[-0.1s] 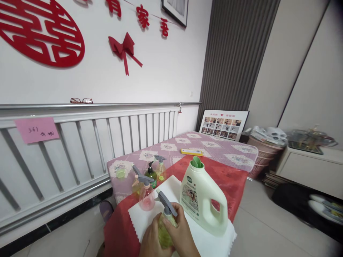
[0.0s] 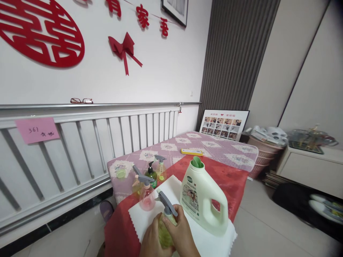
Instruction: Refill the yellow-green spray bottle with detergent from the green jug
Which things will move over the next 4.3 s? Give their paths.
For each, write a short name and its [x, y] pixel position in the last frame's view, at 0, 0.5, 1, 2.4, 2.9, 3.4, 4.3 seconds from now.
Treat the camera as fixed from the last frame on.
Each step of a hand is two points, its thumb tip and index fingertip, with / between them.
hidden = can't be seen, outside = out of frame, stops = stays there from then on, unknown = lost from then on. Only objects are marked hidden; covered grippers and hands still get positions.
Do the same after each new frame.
green detergent jug: [202, 197] [202, 197] [202, 197] [202, 197] [202, 197] [203, 197] [218, 212]
gray spray head with pale green trigger: [167, 204] [165, 207] [169, 209] [162, 191] stops
right hand: [165, 218]/[169, 212] [165, 216]/[167, 211] [166, 217]/[165, 212] [162, 190]/[164, 186] [178, 200]/[171, 192] [215, 202]/[216, 197] [217, 193]/[216, 191]

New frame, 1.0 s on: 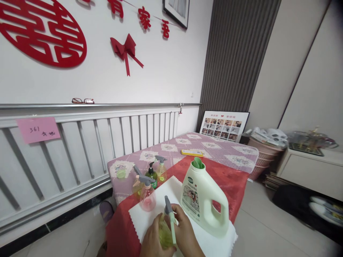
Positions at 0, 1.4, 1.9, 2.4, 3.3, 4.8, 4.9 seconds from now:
green detergent jug: [203, 198] [203, 198] [203, 198] [204, 197] [219, 213] [225, 221] [225, 221]
yellow-green spray bottle: [167, 233] hidden [168, 229] [167, 230] hidden [162, 223] [162, 223]
gray spray head with pale green trigger: [169, 210] [162, 191] stops
right hand: [166, 217]/[166, 212] [163, 190]/[164, 186] [178, 200]/[172, 192] [216, 203]/[217, 198] [218, 194]/[217, 192] [208, 207]/[215, 203] [207, 206]/[215, 203]

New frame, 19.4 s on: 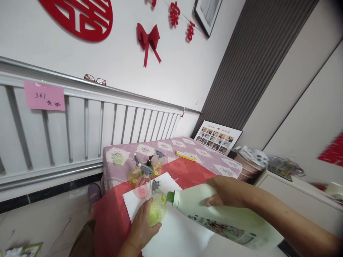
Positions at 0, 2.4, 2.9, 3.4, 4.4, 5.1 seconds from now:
green detergent jug: [225, 214] [200, 185] stops
yellow-green spray bottle: [157, 211] hidden [158, 217] [161, 220] stops
gray spray head with pale green trigger: [155, 185] [161, 182] [178, 174] [228, 194] [179, 199] [178, 204]
right hand: [210, 204]/[210, 196] [162, 182]/[159, 177] [177, 179]/[175, 173] [211, 192]/[208, 183] [170, 198]/[168, 195] [168, 208]/[167, 197]

